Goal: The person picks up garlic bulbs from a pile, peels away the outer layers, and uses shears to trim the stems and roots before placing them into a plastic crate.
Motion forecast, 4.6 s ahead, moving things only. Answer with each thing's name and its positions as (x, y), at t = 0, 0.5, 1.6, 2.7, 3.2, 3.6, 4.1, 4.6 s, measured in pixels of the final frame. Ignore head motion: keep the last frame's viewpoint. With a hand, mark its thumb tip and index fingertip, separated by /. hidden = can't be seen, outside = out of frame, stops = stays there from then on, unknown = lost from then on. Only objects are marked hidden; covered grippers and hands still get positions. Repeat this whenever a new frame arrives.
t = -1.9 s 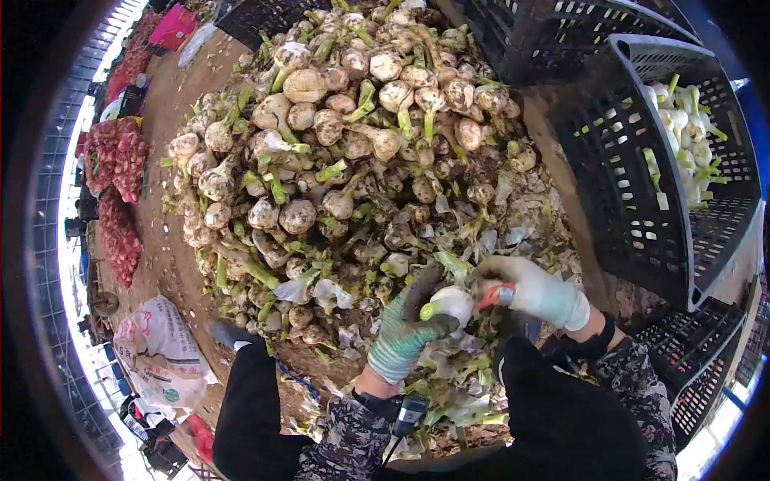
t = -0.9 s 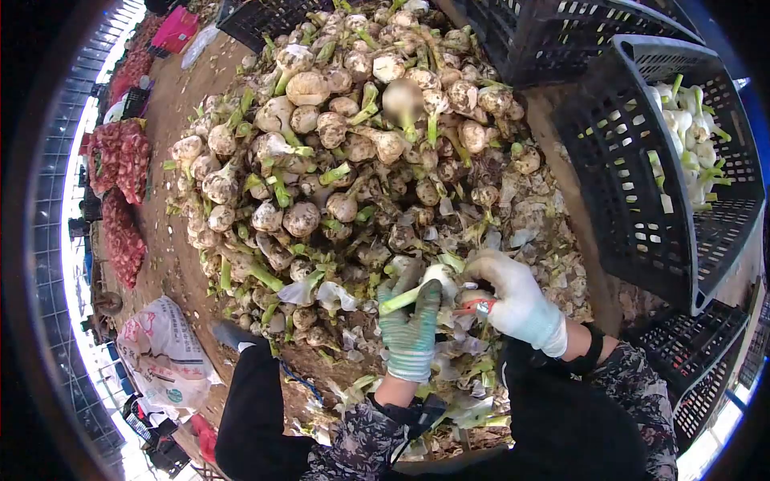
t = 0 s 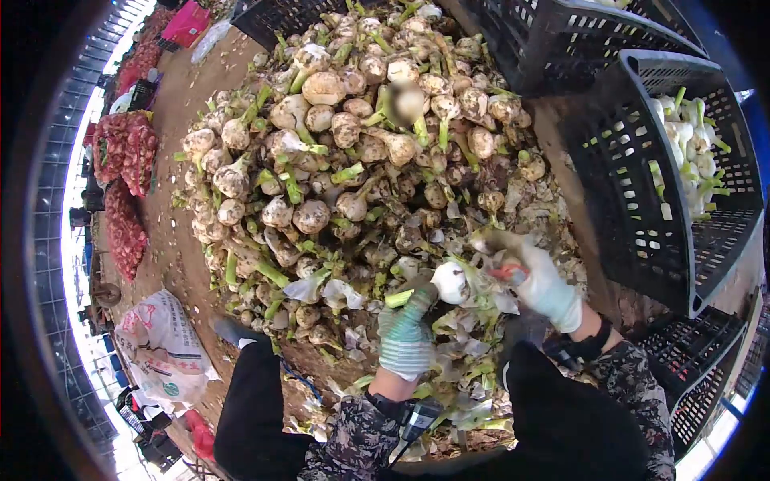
small orange-handled cutter: (508, 274) (508, 267) (470, 268) (556, 169) (511, 275) (488, 284) (499, 295) (471, 472)
garlic bulb with green stem: (449, 283) (470, 294) (495, 337) (742, 135) hidden hidden hidden hidden
garlic bulb with green stem: hidden hidden hidden hidden (470, 303) (455, 285) (458, 292) (372, 456)
left hand: (428, 291)/(430, 278) (442, 287)/(456, 279) (477, 293)/(482, 294) (415, 283)/(444, 286) (439, 286)/(481, 272) (474, 302)/(441, 264) (466, 312)/(443, 271) outside/(340, 401)
right hand: (498, 272)/(494, 246) (498, 255)/(488, 232) (472, 273)/(467, 261) (558, 173)/(546, 153) (505, 271)/(480, 259) (472, 276)/(475, 267) (482, 290)/(477, 277) (448, 466)/(414, 431)

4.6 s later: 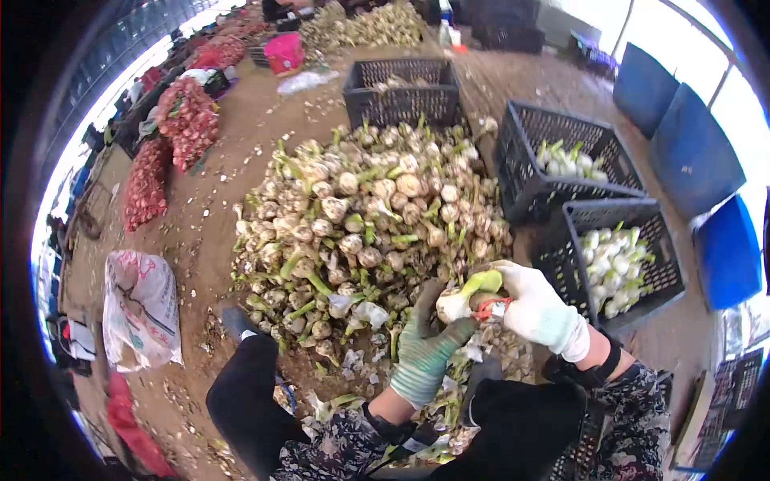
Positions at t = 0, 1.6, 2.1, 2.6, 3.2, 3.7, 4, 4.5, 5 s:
small orange-handled cutter: (491, 309) (493, 401) (359, 415) (369, 383) (394, 348) (346, 392) (534, 328) (438, 344) (380, 348)
garlic bulb with green stem: (455, 305) outside (330, 419) (322, 382) (310, 364) (318, 364) (527, 283) hidden hidden
left hand: (467, 319)/(446, 285) outside/(344, 462) (320, 390)/(347, 335) (316, 346)/(333, 306) (295, 329)/(304, 310) (288, 319)/(308, 295) (292, 311)/(298, 292) (304, 300)/(312, 289) (315, 316)/(323, 309)
right hand: (484, 305)/(477, 284) (480, 410)/(467, 387) (335, 415)/(353, 384) (345, 391)/(341, 365) (385, 345)/(384, 341) (330, 377)/(343, 335) (508, 316)/(483, 276) (384, 332)/(409, 318) (368, 345)/(382, 312)

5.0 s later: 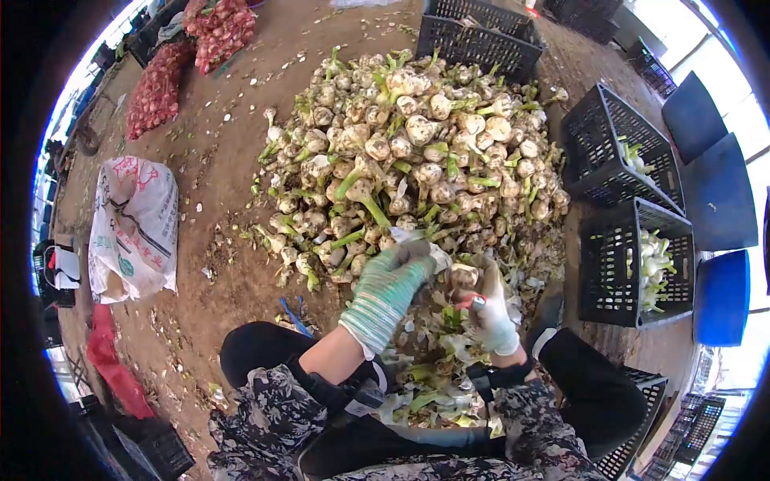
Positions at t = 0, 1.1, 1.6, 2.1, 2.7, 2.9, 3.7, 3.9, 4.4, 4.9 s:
small orange-handled cutter: (469, 301) (507, 306) (496, 316) (531, 332) (519, 309) (535, 324) (539, 322) (514, 347) (471, 333) (451, 332)
garlic bulb with long green stem: (463, 278) (470, 284) (466, 286) (480, 301) (477, 312) (490, 321) (490, 319) (488, 318) (453, 295) (435, 296)
left hand: (429, 258)/(430, 249) (479, 318)/(463, 253) (456, 272)/(462, 260) (473, 303)/(473, 271) (484, 345)/(485, 274) (498, 351)/(497, 288) (482, 330)/(487, 294) (480, 329)/(481, 285) (448, 268)/(461, 246) (429, 254)/(432, 232)
right hand: (460, 296)/(474, 259) (503, 292)/(499, 271) (497, 303)/(504, 274) (535, 324)/(521, 305) (513, 316)/(510, 304) (519, 320)/(510, 296) (523, 329)/(509, 306) (511, 335)/(506, 320) (471, 316)/(482, 294) (462, 310)/(478, 287)

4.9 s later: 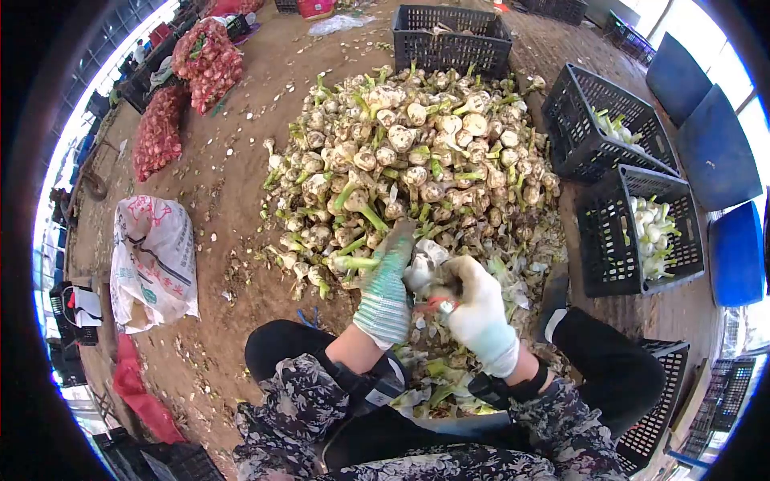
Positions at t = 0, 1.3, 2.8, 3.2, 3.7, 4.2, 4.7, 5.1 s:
small orange-handled cutter: (436, 305) (488, 285) (496, 300) (477, 294) (492, 298) (488, 277) (494, 286) (437, 229)
garlic bulb with long green stem: (417, 274) (430, 290) (438, 297) (444, 302) (414, 283) (422, 288) (480, 274) hidden
left hand: (405, 237)/(410, 221) (421, 246)/(411, 207) (435, 264)/(428, 212) (433, 267)/(433, 212) (409, 245)/(415, 205) (414, 246)/(418, 204) (428, 235)/(427, 227) (390, 220)/(388, 212)
right hand: (442, 283)/(456, 262) (477, 276)/(475, 250) (479, 300)/(469, 284) (476, 293)/(479, 280) (488, 292)/(490, 278) (484, 283)/(485, 278) (503, 279)/(496, 246) (441, 224)/(446, 217)

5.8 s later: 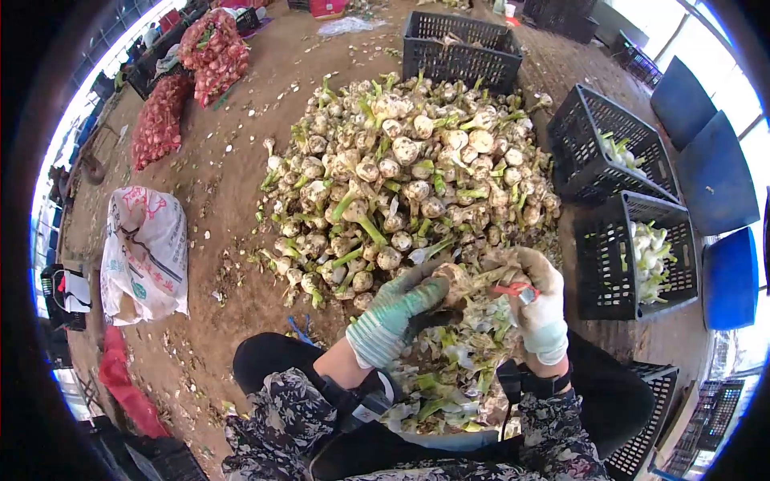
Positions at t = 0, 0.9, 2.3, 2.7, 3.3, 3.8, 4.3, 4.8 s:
small orange-handled cutter: (516, 291) (483, 304) (483, 328) (513, 311) (500, 319) (472, 322) (469, 324) (491, 311)
garlic bulb with green stem: (452, 284) (447, 291) (450, 296) (463, 307) (458, 305) (451, 296) (453, 294) (459, 302)
left hand: (443, 284)/(448, 266) (460, 318)/(442, 261) (457, 322)/(458, 269) (460, 322)/(465, 284) (463, 330)/(461, 276) (448, 290)/(447, 259) (443, 295)/(442, 274) (432, 304)/(438, 287)
right hand: (507, 284)/(513, 253) (476, 294)/(472, 278) (481, 324)/(479, 312) (492, 313)/(481, 282) (485, 313)/(484, 284) (465, 315)/(469, 285) (472, 308)/(476, 285) (485, 304)/(483, 288)

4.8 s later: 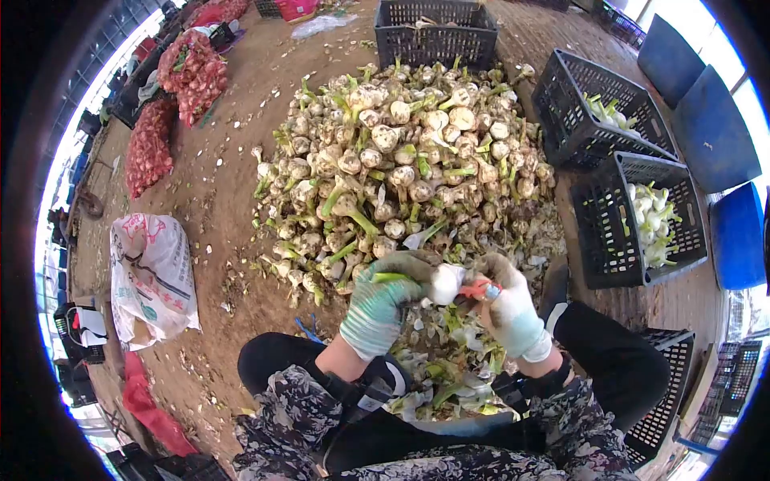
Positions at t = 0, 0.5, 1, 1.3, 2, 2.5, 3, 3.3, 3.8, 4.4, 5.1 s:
small orange-handled cutter: (480, 290) (447, 313) (449, 313) (454, 330) (456, 246) (498, 286) (476, 275) (467, 279) (478, 286) (509, 273) (486, 282)
garlic bulb with green stem: (444, 284) (415, 292) (394, 288) (411, 285) hidden hidden hidden hidden hidden hidden hidden
garlic bulb with short green stem: hidden hidden hidden hidden hidden (461, 271) (440, 266) (432, 264) (437, 259) (453, 280) (435, 280)
left hand: (417, 288)/(420, 270) (384, 263)/(396, 245) (355, 234)/(378, 225) (381, 235)/(395, 230) (395, 239)/(399, 227) (440, 272)/(457, 261) (458, 291)/(429, 238) (450, 289)/(420, 237) (437, 266)/(428, 234) (446, 287)/(443, 246) (452, 309)/(437, 240)
right hand: (472, 283)/(470, 266) (437, 304)/(438, 277) (451, 317)/(448, 306) (448, 325)/(452, 263) (457, 248)/(463, 238) (489, 284)/(476, 258) (474, 265)/(468, 240) (460, 271)/(463, 239) (466, 272)/(465, 250) (498, 272)/(486, 248) (478, 283)/(475, 276)

